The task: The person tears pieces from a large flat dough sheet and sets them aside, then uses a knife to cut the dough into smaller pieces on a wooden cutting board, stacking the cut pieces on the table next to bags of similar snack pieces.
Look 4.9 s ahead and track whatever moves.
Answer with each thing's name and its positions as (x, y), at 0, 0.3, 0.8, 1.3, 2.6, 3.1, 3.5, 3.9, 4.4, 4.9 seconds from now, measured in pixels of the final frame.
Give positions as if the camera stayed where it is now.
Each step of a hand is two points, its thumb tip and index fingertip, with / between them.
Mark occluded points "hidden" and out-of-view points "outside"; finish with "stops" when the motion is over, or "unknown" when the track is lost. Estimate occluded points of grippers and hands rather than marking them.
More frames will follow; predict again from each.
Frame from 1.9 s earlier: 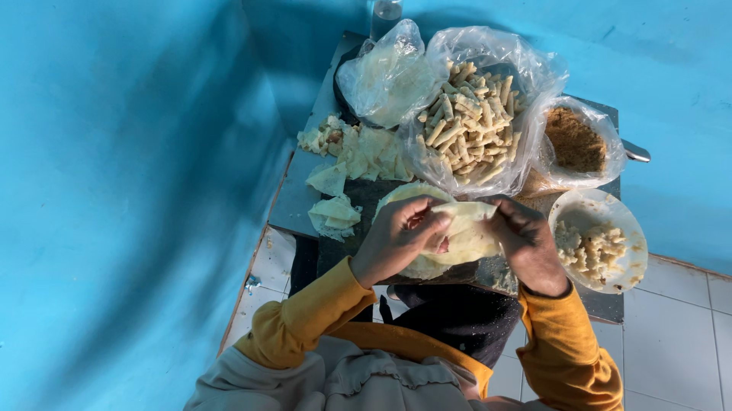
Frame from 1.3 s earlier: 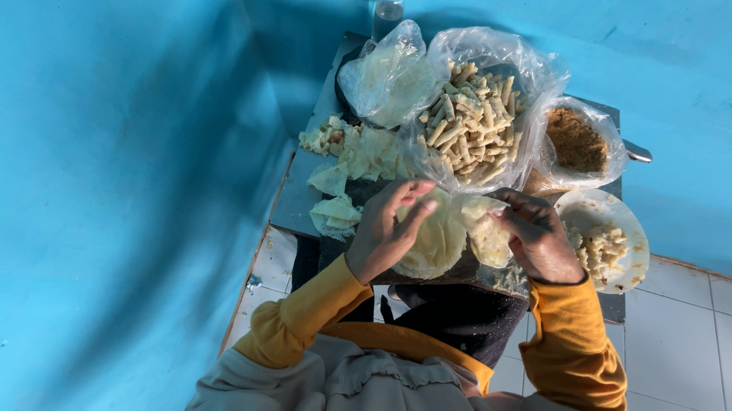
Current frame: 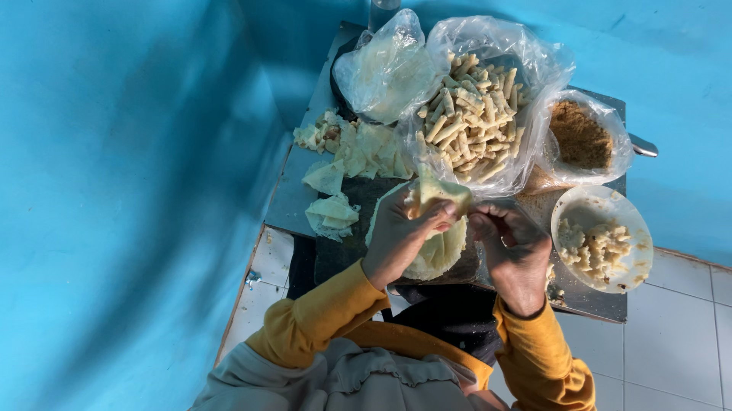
thin round dough sheet: (440, 199) (441, 205) (441, 213) (436, 211) (439, 216) (434, 215) (434, 216) (458, 192) (424, 217) (424, 217)
left hand: (445, 210)/(450, 203) (455, 216)/(453, 199) (455, 223)/(452, 204) (452, 229)/(449, 206) (445, 219)/(444, 217) (438, 220)/(435, 211) (441, 222)/(440, 212) (446, 184)/(444, 177) (402, 214)/(395, 197) (414, 242)/(409, 225)
right hand: (478, 222)/(477, 213) (470, 221)/(471, 212) (475, 223)/(476, 217) (489, 223)/(484, 224) (470, 228)/(467, 220) (479, 222)/(483, 217) (464, 227)/(463, 216) (499, 184)/(503, 184) (452, 221)/(454, 217) (459, 230)/(462, 206)

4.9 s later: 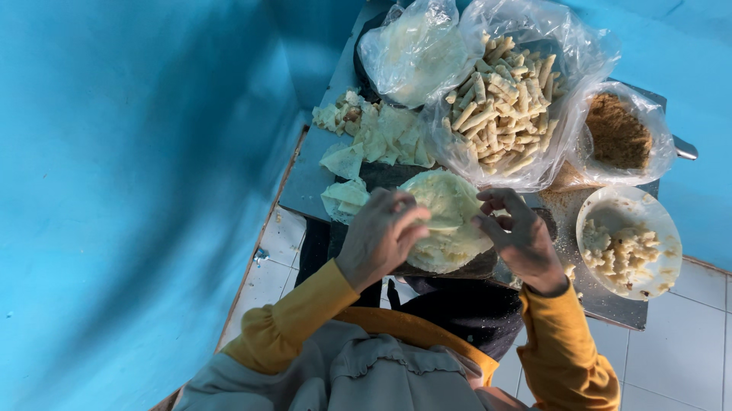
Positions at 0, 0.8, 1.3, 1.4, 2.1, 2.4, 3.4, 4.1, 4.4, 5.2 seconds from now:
large kitchen knife: (685, 148) (685, 148) (685, 148) (685, 148) hidden hidden (518, 222) (527, 208) (541, 207) (513, 152)
small thin dough piece: (343, 160) (343, 160) (343, 160) (343, 160) (343, 160) (343, 160) (343, 160) (361, 127) (389, 141) (434, 210)
left hand: (429, 233)/(425, 216) (432, 252)/(419, 241) (433, 232)/(430, 192) (433, 234)/(429, 193) (439, 233)/(435, 191) (434, 219)/(407, 175) (427, 200)/(396, 185) (356, 118)/(360, 120) (380, 125)/(391, 127) (431, 185)/(449, 167)
right hand: (475, 223)/(479, 199) (473, 235)/(479, 201) (631, 161)/(618, 135) (691, 125)/(708, 99) (642, 123)/(655, 105) outside (493, 291)/(510, 266) (498, 294)/(512, 269) (495, 278)/(503, 254) (469, 226)/(473, 203)

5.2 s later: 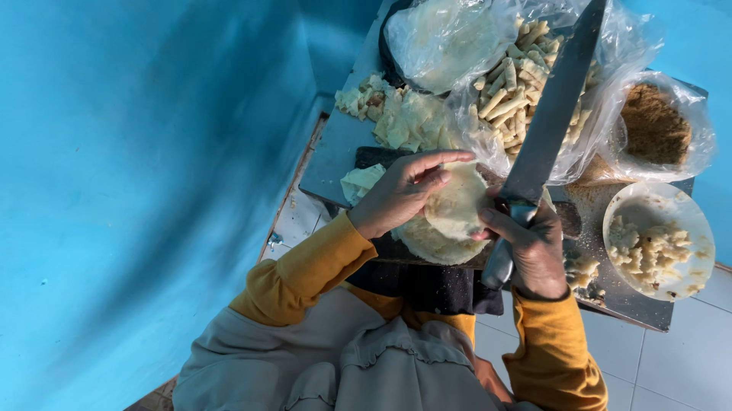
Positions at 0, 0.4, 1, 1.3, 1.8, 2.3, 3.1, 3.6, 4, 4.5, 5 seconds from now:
large kitchen knife: (542, 143) (483, 165) (486, 164) (524, 174) (562, 209) (547, 117) (609, 108) (640, 126) (604, 241) (579, 217) (591, 228)
crumpled thin dough piece: (361, 184) (361, 184) (361, 184) (361, 184) (376, 184) (454, 208) (481, 196) (423, 106) (398, 123) stops
left hand: (452, 175)/(471, 158) (427, 197)/(438, 184) (427, 207)/(430, 172) (452, 261)/(453, 212) (372, 168)/(369, 168) (458, 180)/(460, 178) (463, 166)/(457, 165) (421, 72)/(429, 70) (416, 169)/(421, 147) (425, 180)/(420, 179) (437, 194)/(431, 157)
right hand: (489, 219)/(494, 195) (460, 231)/(461, 211) (468, 233)/(471, 212) (493, 245)/(495, 222) (524, 277)/(524, 259) (488, 211)/(494, 190) (541, 197)/(552, 169) (555, 203)/(554, 186) (552, 284)/(559, 266) (530, 261)/(534, 247) (537, 269)/(544, 254)

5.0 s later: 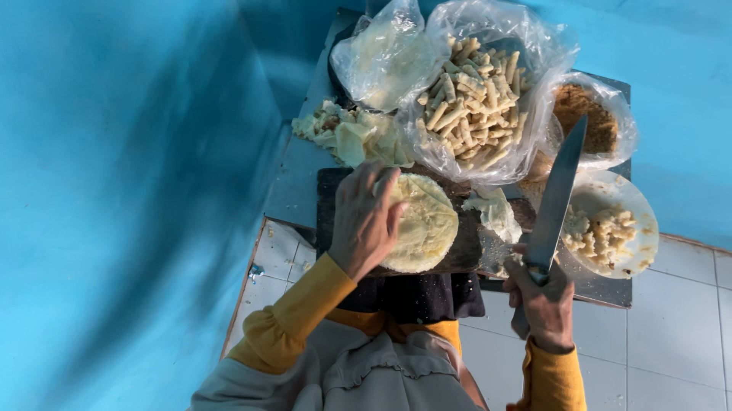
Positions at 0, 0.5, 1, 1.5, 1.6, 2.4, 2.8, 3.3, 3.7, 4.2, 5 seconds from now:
large kitchen knife: (550, 219) (534, 164) (566, 145) (479, 115) (488, 121) (439, 256) (429, 260) (424, 258) (425, 257) (425, 260) (429, 263)
torn thin dough sheet: (494, 212) (494, 212) (466, 186) (439, 174) (410, 151) hidden hidden hidden hidden hidden hidden
left hand: (404, 204)/(393, 170) (428, 221)/(417, 176) (442, 180)/(447, 181) (448, 172)/(457, 164) (426, 152)/(427, 146) (413, 215)/(394, 176) (413, 214)/(402, 177) (376, 197)/(372, 162) (387, 202)/(385, 169) (417, 215)/(404, 175) (419, 221)/(404, 181)
right hand: (508, 264)/(513, 249) (507, 214)/(507, 212) (510, 211)/(502, 213) (454, 194)/(458, 167) (467, 195)/(476, 166) (438, 315)/(449, 297) (430, 301)/(445, 241) (423, 305)/(439, 243) (423, 304)/(440, 243) (421, 307)/(437, 247) (430, 308)/(434, 252)

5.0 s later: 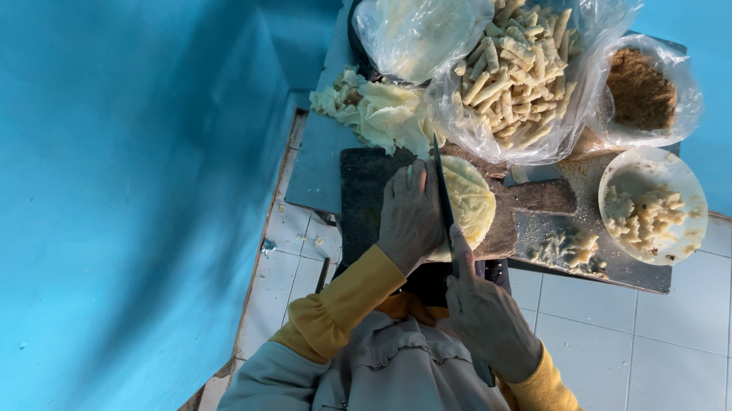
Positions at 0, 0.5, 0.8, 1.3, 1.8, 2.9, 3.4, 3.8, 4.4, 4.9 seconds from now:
large kitchen knife: (453, 245) (448, 223) (454, 246) (453, 252) (448, 229) (445, 228) (445, 229) (448, 253) (445, 232) (443, 229)
left hand: (443, 202)/(427, 159) (444, 199)/(425, 158) (443, 201)/(426, 161) (444, 198)/(422, 157) (443, 205)/(424, 160) (441, 205)/(420, 162) (438, 201)/(420, 159) (433, 198)/(421, 159) (430, 197)/(419, 156) (427, 194)/(416, 154)
right hand: (453, 291)/(459, 235) (447, 251)/(452, 196) (454, 284)/(460, 226) (453, 284)/(461, 226) (449, 267)/(451, 233) (451, 263)/(455, 225) (450, 264)/(456, 219) (453, 302)/(451, 290) (443, 273)/(448, 236) (444, 268)/(455, 222)

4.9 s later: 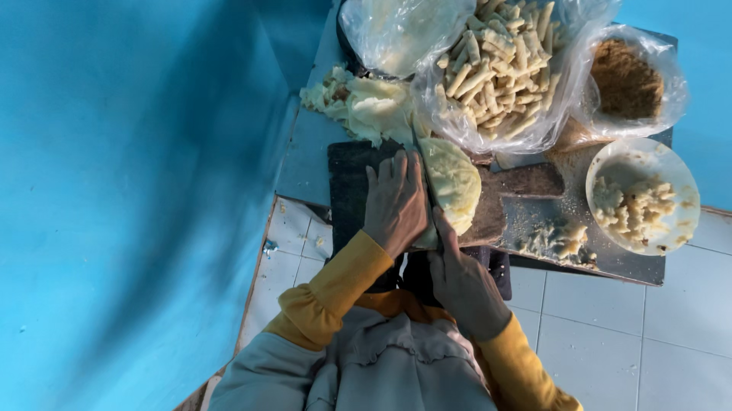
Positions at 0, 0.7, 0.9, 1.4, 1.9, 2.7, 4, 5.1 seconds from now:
large kitchen knife: (437, 224) (448, 258) (441, 231) (445, 231) (451, 271) (462, 306) (523, 196) (562, 94)
stack of dough sheets: (433, 193) (433, 193) (433, 193) (433, 193) (433, 193) (433, 193) (433, 193) (469, 215)
half-round stack of dough sheets: hidden hidden hidden hidden hidden hidden (374, 151) (357, 146)
left hand: (421, 189)/(409, 150) (428, 186)/(412, 146) (430, 188)/(414, 148) (429, 183)/(414, 146) (429, 180)/(414, 142) (434, 174)/(418, 138) (378, 120)/(337, 84) (472, 210)/(460, 183)
right hand: (438, 263)/(448, 217) (445, 302)/(457, 258) (442, 273)/(454, 234) (453, 285)/(451, 263) (456, 314)/(460, 282) (479, 387)/(490, 350) (514, 289)/(521, 270) (504, 203)/(514, 191)

